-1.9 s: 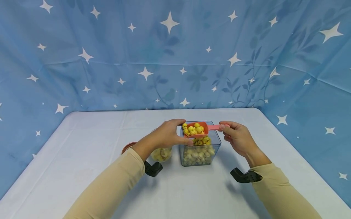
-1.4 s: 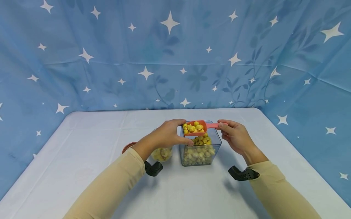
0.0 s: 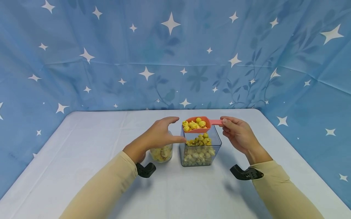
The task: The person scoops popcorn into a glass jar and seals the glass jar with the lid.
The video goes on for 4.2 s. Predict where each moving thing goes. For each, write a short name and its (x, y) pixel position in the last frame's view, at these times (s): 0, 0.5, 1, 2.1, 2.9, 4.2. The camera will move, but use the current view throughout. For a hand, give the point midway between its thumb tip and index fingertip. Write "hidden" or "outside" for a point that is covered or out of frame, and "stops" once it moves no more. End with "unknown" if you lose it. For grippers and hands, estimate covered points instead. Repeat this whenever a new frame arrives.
pink plastic scoop: (206, 124) (196, 122) (187, 125) (193, 122) (204, 137) (199, 136)
scoopful of yellow popcorn: (194, 125) (184, 125) (177, 128) hidden hidden hidden
left hand: (185, 128) (169, 132) (166, 136) (165, 136) (165, 136) (138, 147)
right hand: (223, 120) (214, 117) (204, 116) (211, 112) (219, 129) (163, 139)

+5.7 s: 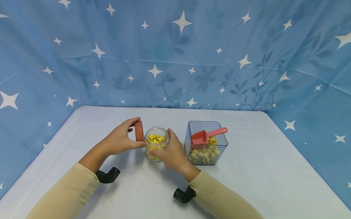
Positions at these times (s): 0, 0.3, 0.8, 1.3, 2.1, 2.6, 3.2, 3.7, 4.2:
glass jar: (156, 144) (156, 145) (156, 148) (155, 149) (154, 150) (154, 152) stops
brown round lid: (139, 132) (148, 129) (156, 131) (157, 133) (153, 135) stops
left hand: (145, 130) (154, 126) (162, 128) (165, 132) (146, 134) (156, 142) stops
right hand: (161, 139) (157, 140) (155, 141) (156, 141) (162, 133) (160, 133) stops

